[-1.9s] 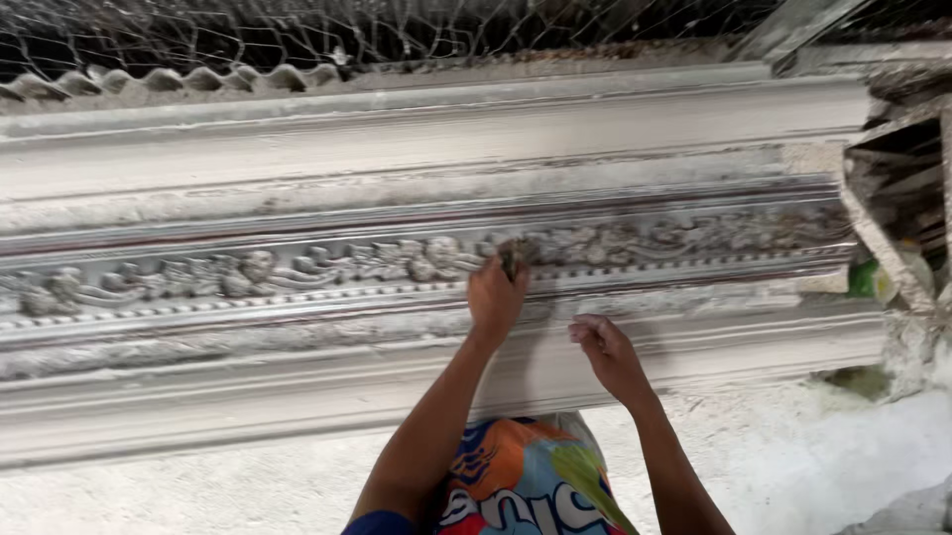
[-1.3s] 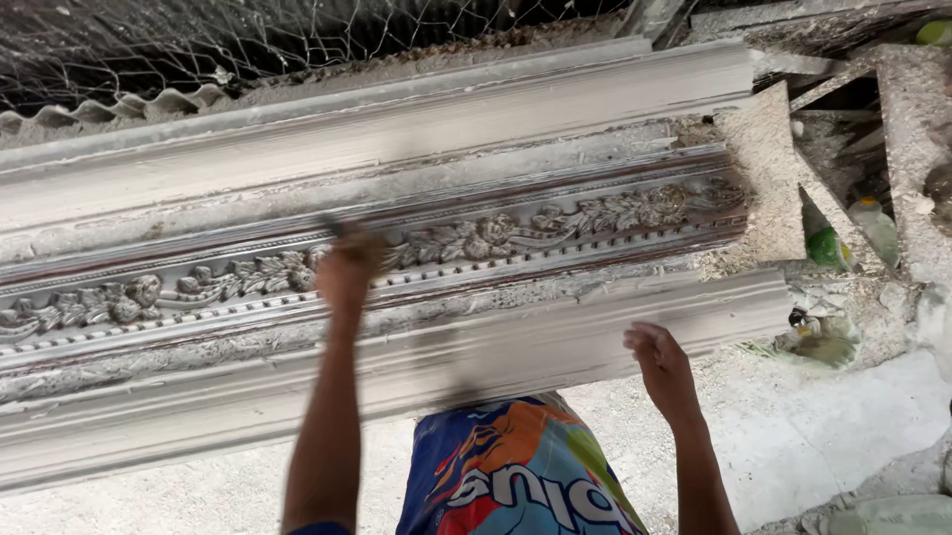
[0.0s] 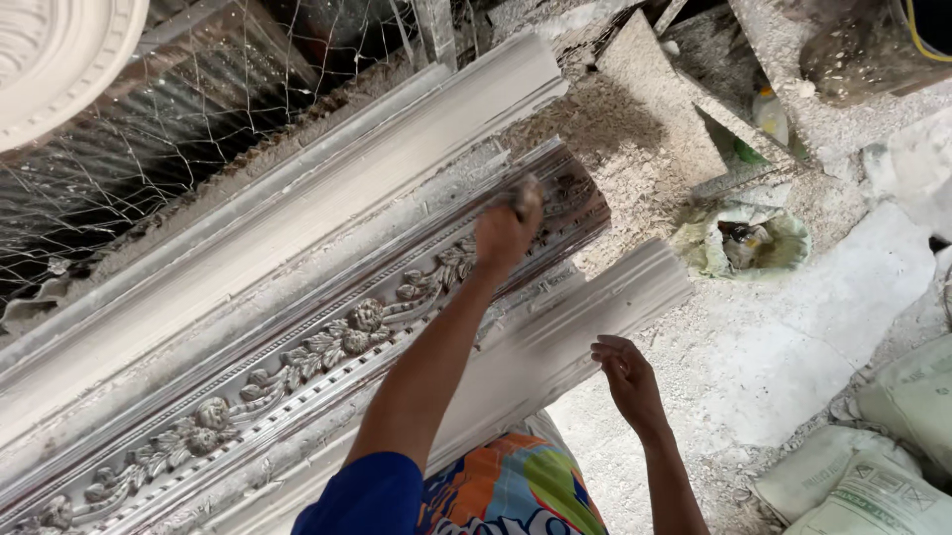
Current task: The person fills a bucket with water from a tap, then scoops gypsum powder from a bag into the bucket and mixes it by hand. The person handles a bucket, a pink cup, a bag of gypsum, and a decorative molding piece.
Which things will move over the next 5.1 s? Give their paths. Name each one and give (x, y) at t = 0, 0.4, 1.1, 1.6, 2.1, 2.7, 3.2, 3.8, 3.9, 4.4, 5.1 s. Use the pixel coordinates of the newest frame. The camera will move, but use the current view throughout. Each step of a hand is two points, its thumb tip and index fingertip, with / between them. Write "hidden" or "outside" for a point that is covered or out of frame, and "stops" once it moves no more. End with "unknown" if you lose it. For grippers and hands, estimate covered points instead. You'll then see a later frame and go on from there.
wide paintbrush: (525, 198) (607, 153) (390, 310) (143, 479) outside outside outside outside outside outside outside
left hand: (534, 188)/(529, 172) (621, 163)/(614, 137) (429, 295)/(408, 273) (223, 406)/(209, 407) outside outside outside outside outside outside outside
right hand: (604, 354)/(598, 336) (586, 323)/(579, 309) (570, 319)/(559, 304) (415, 348)/(410, 338) outside/(160, 534) outside outside outside outside outside outside

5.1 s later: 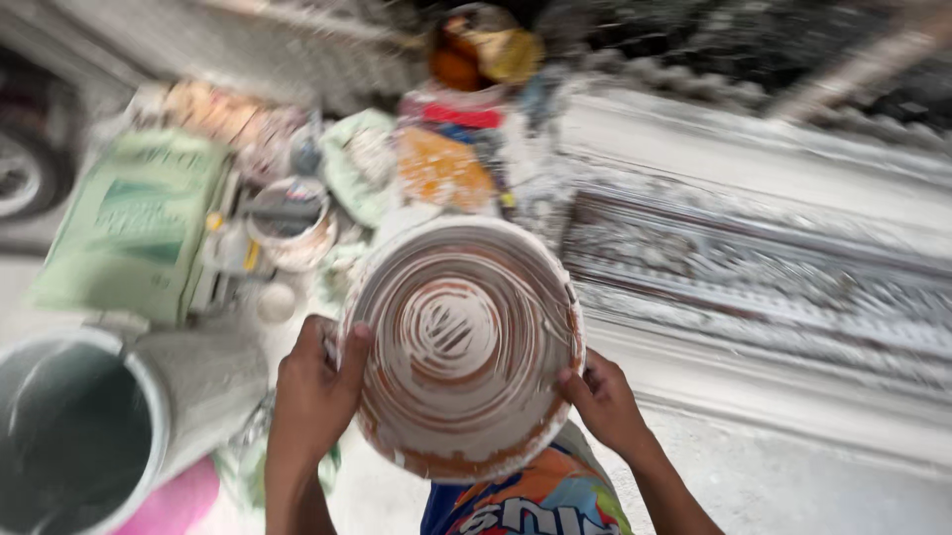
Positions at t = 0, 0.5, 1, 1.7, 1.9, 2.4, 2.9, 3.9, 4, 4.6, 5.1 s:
plaster-coated orange bucket: (461, 346) outside outside outside outside outside outside outside outside outside outside
left hand: (360, 330)/(341, 354) outside/(852, 532) outside outside outside outside outside outside outside outside outside
right hand: (563, 375)/(555, 376) outside outside outside outside outside outside outside outside outside outside

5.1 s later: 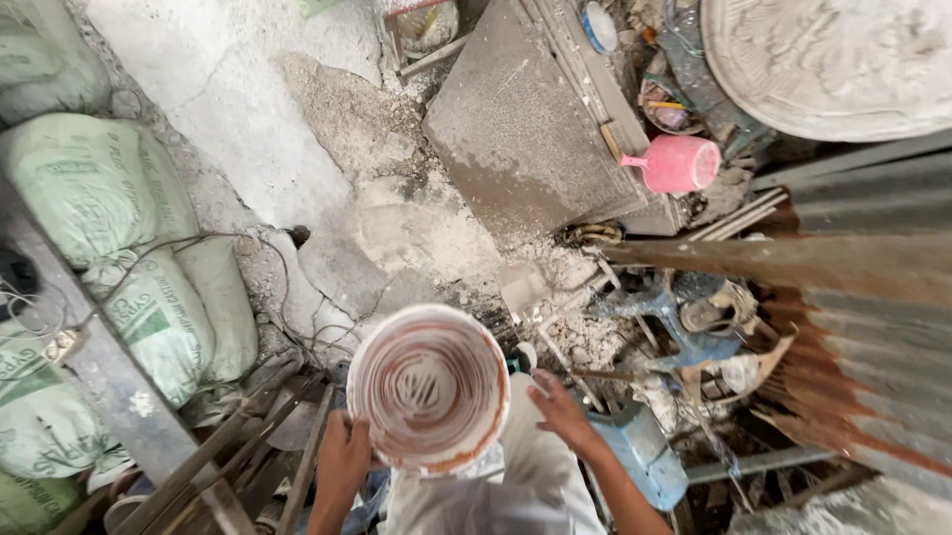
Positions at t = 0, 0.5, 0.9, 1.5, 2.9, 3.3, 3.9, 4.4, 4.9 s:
plaster-coated orange bucket: (428, 389) (451, 242) (456, 244) (468, 246) stops
pink cup with handle: (680, 163) (680, 163) (680, 163) hidden (575, 273) stops
left hand: (365, 419)/(363, 425) (432, 265)/(417, 259) (435, 243)/(410, 240) unknown
right hand: (536, 390)/(537, 376) (532, 323)/(534, 313) (519, 308)/(520, 295) (586, 310)/(593, 295) (596, 280)/(604, 275) (611, 284)/(611, 276) (609, 293)/(604, 280) stops

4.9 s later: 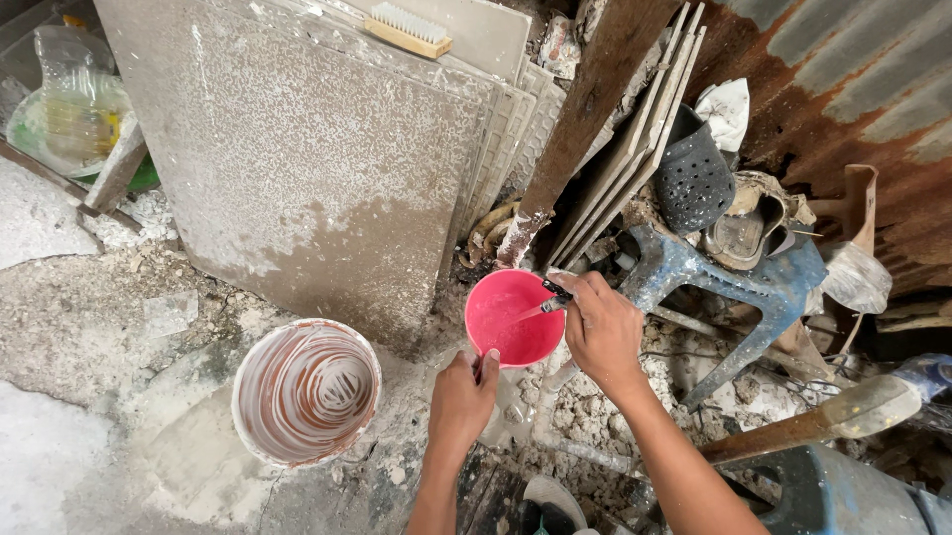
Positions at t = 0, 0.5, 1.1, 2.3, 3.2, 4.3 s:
left hand: (495, 355)/(481, 379) (491, 351)/(476, 378) (492, 350)/(476, 376) (482, 351)/(477, 379) (482, 341)/(478, 372) (488, 341)/(490, 369)

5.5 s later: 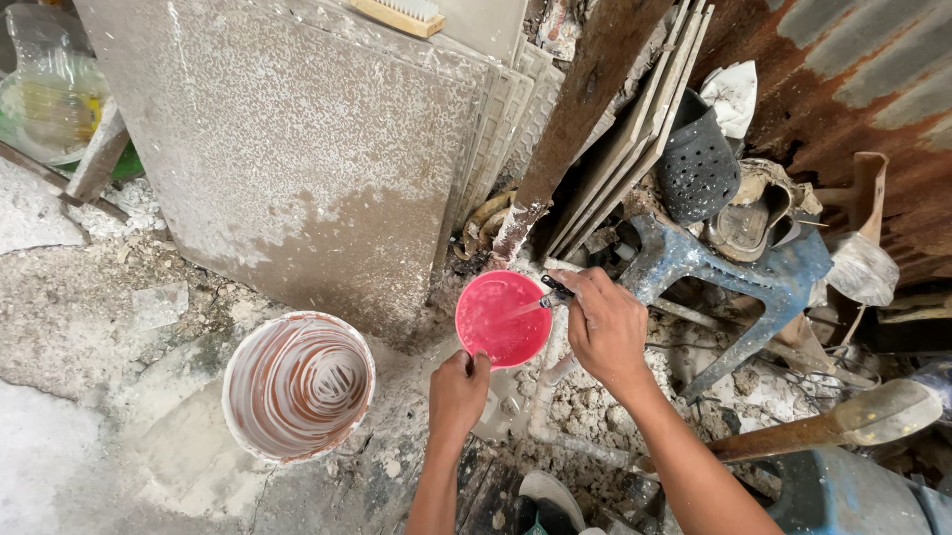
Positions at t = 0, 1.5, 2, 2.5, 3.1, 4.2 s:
pink cup with handle: (503, 318) (497, 319) (496, 321) (498, 320) (436, 335) (273, 409)
black tap handle: (556, 287) (557, 287) (557, 286) (562, 299) (553, 318) (553, 318)
left hand: (482, 353)/(480, 382) (477, 355)/(474, 382) (477, 355)/(474, 382) (479, 355)/(474, 381) (414, 376)/(411, 401) (297, 438)/(295, 457)
right hand: (581, 296)/(557, 273) (584, 296)/(559, 274) (583, 295)/(558, 273) (589, 302)/(558, 293) (592, 360)/(584, 360) (364, 391)/(368, 396)

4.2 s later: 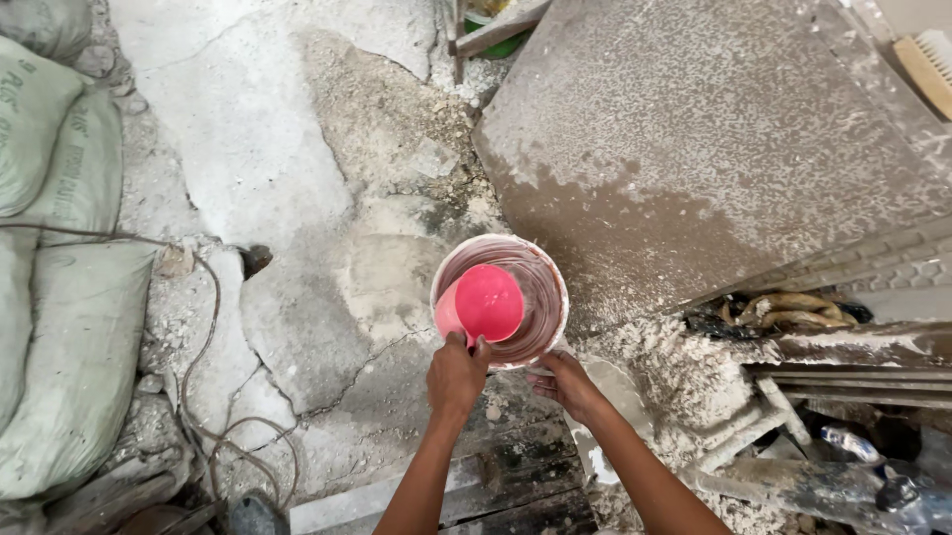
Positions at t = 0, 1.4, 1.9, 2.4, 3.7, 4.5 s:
pink cup with handle: (482, 305) (496, 262) (752, 437) (743, 418) (727, 397) (716, 391)
black tap handle: (895, 487) (895, 487) (895, 487) (886, 451) (895, 446) (893, 446)
left hand: (483, 339)/(467, 350) (504, 322)/(492, 313) (695, 460)/(673, 452) (694, 447)/(670, 447) (690, 432)/(669, 437) (679, 423)/(664, 425)
right hand: (539, 347)/(534, 352) (817, 529)/(811, 479) (834, 477)/(862, 454) (836, 417)/(844, 413) (895, 460)/(883, 423) (892, 456)/(876, 423)

